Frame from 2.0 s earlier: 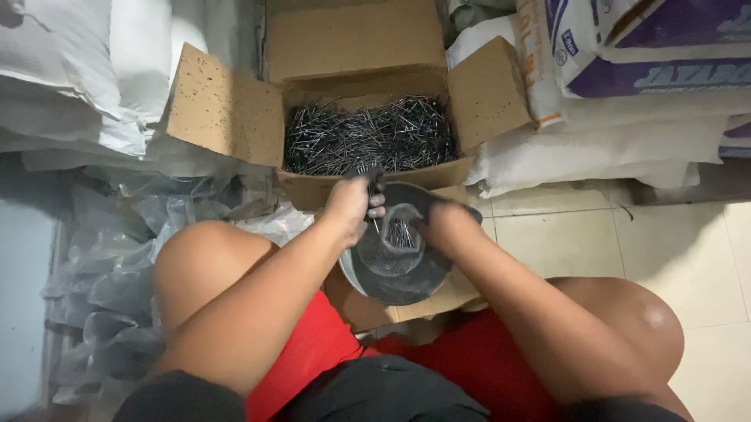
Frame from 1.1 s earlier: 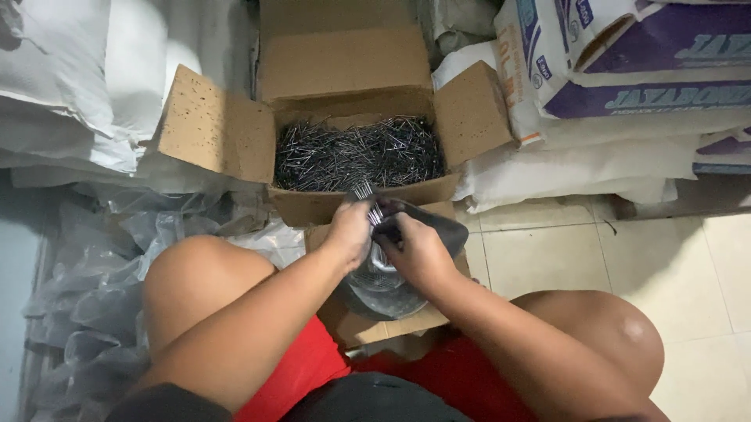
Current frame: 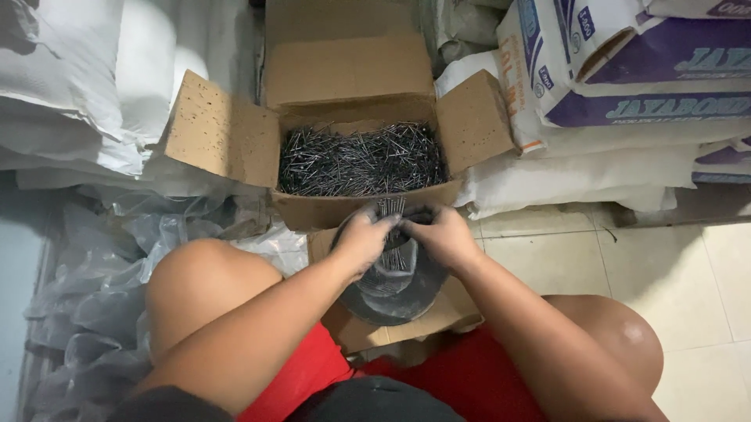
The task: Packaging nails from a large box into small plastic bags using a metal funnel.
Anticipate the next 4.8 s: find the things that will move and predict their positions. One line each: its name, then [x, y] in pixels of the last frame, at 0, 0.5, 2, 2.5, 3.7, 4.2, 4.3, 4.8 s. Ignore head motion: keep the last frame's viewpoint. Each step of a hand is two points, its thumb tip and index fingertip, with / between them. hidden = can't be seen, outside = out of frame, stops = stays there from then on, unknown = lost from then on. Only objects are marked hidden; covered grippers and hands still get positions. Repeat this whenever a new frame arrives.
bunch of steel nails: [391, 212] [371, 201] [369, 203] [392, 210] [371, 196] [385, 204] stops
left hand: [403, 213]/[393, 217] [376, 209]/[372, 217] [371, 194]/[372, 206] [404, 216]/[394, 220] [380, 204]/[371, 201] [399, 212]/[392, 217] [402, 213]/[394, 218] [401, 218]/[392, 223]
right hand: [401, 224]/[408, 219] [414, 215]/[422, 184] [404, 243]/[415, 213] [405, 207]/[414, 201] [386, 253]/[395, 238] [414, 204]/[416, 196] [407, 209]/[410, 202] [419, 197]/[424, 190]

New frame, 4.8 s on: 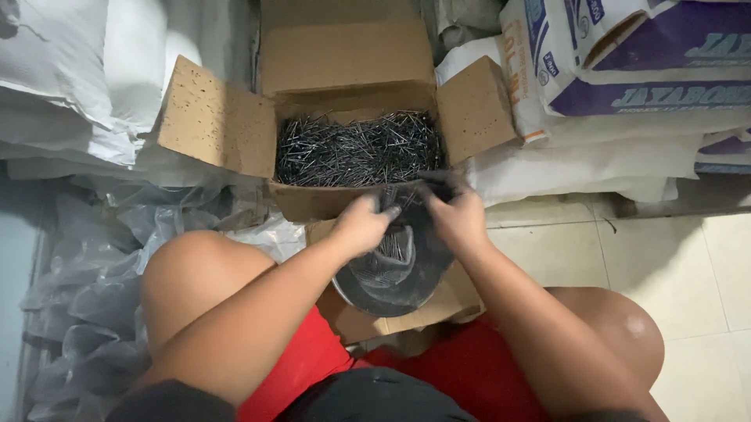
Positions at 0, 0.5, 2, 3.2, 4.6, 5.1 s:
bunch of steel nails: [388, 197] [369, 186] [378, 193] [391, 196] [378, 193] [398, 198]
left hand: [402, 209]/[392, 214] [377, 197]/[370, 197] [387, 203]/[381, 204] [398, 209]/[393, 205] [388, 194]/[382, 191] [401, 209]/[393, 193]
right hand: [420, 187]/[425, 180] [398, 239]/[402, 232] [423, 187]/[427, 178] [401, 198]/[407, 191] [396, 237]/[398, 232] [407, 201]/[412, 191]

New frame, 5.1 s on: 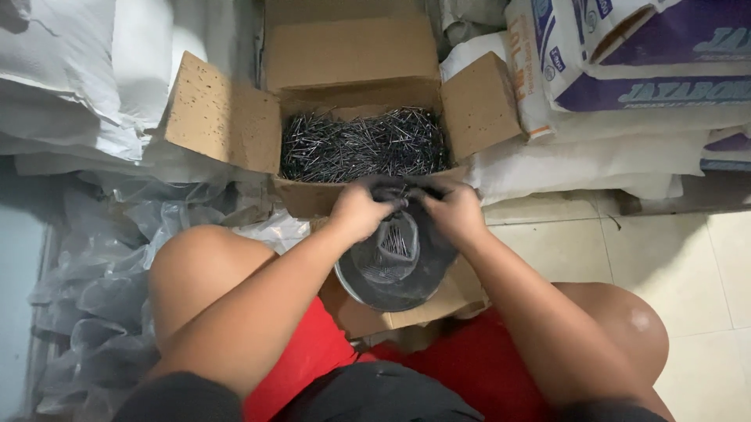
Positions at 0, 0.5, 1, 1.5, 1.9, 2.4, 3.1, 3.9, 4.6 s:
small clear plastic bag of nails: [397, 239] [397, 239] [399, 232] [407, 230] [408, 225] [403, 238] [398, 257] stops
left hand: [405, 205]/[398, 189] [377, 212]/[371, 200] [390, 236]/[372, 228] [389, 235]/[381, 222] [392, 227]/[376, 205] [384, 236]/[377, 216] [350, 205]/[325, 197] [356, 275]/[336, 267] [344, 241]/[322, 245]
right hand: [411, 196]/[416, 186] [406, 218]/[411, 212] [414, 241]/[423, 231] [436, 224]/[442, 220] [441, 219]/[450, 213] [431, 228]/[439, 225] [486, 163]/[492, 142] [407, 169]/[401, 169] [420, 136]/[412, 129]

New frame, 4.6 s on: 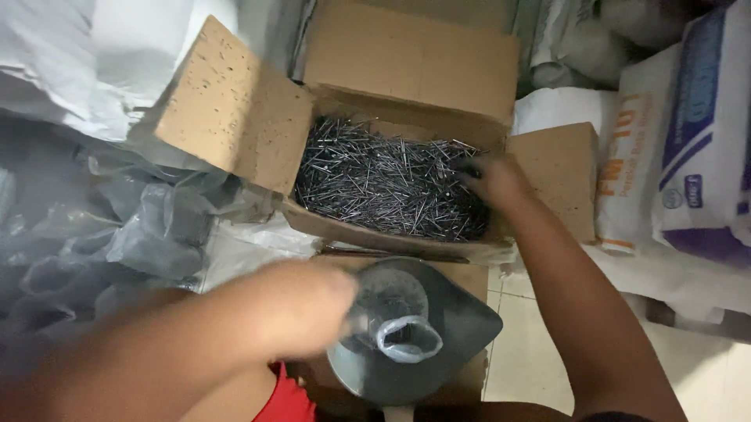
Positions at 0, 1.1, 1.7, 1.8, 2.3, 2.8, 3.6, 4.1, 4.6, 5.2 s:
bunch of steel nails: hidden [363, 319] [347, 311] [345, 305] [343, 254] [442, 252] [456, 261] [466, 268] [457, 257] [445, 272]
left hand: [353, 328]/[325, 318] [365, 304]/[364, 334] [366, 284]/[352, 314] [361, 276]/[349, 307] [360, 200]/[361, 224] [469, 221]/[465, 247] [460, 218]/[469, 253] [460, 214]/[481, 259] [463, 214]/[455, 215] [454, 224]/[463, 239]
right hand: [465, 180]/[459, 167] [430, 220]/[418, 201] [447, 189]/[443, 193] [448, 187]/[443, 188] [491, 171]/[494, 152] [494, 318]/[502, 285] [477, 279]/[477, 239] [446, 338]/[492, 222] [440, 304]/[488, 215] [432, 310]/[460, 243]

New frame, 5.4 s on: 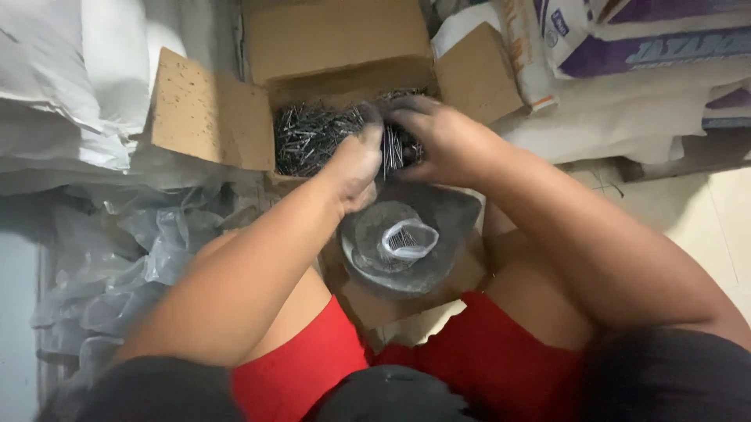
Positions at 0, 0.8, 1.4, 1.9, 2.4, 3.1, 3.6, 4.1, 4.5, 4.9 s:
bunch of steel nails: [393, 147] [397, 152] [399, 156] [379, 163] [379, 149] [401, 179] [385, 147] [396, 177] [404, 191] [402, 186]
left hand: [375, 119]/[391, 145] [414, 164]/[418, 162] [417, 178]/[414, 180] [378, 142]/[391, 147] [378, 124]/[381, 134] [378, 108]/[435, 163] [379, 76]/[408, 109] [363, 108]/[427, 142] [377, 115]/[442, 168] [369, 116]/[436, 168]
right hand: [394, 181]/[391, 115] [409, 140]/[408, 130] [417, 148]/[410, 134] [433, 117]/[432, 105] [401, 164]/[397, 163] [421, 140]/[418, 137] [424, 159]/[421, 152] [423, 145]/[412, 127] [421, 163]/[412, 148] [429, 134]/[433, 126]

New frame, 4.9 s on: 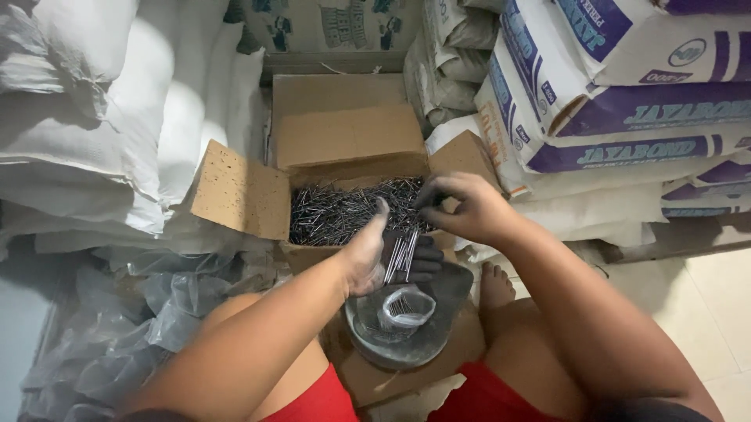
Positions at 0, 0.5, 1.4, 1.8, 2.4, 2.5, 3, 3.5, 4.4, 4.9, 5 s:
bunch of steel nails: [401, 254] [390, 237] [403, 250] [387, 232] [404, 252] [405, 252] [387, 239] [399, 249] [407, 259] stops
left hand: [374, 195]/[431, 239] [348, 186]/[422, 211] [370, 192]/[435, 237] [359, 189]/[420, 218] [377, 187]/[441, 235] [378, 189]/[437, 237] [358, 187]/[415, 212] [368, 178]/[408, 221] [378, 201]/[437, 229] [376, 206]/[431, 252] [371, 201]/[433, 238]
right hand: [424, 212]/[427, 205] [399, 250]/[396, 243] [428, 211]/[432, 203] [393, 261]/[394, 259] [417, 223]/[421, 223] [425, 222]/[423, 220] [395, 249]/[391, 240] [408, 239]/[414, 220] [416, 249]/[414, 235] [417, 225]/[419, 218] [420, 222]/[422, 212]

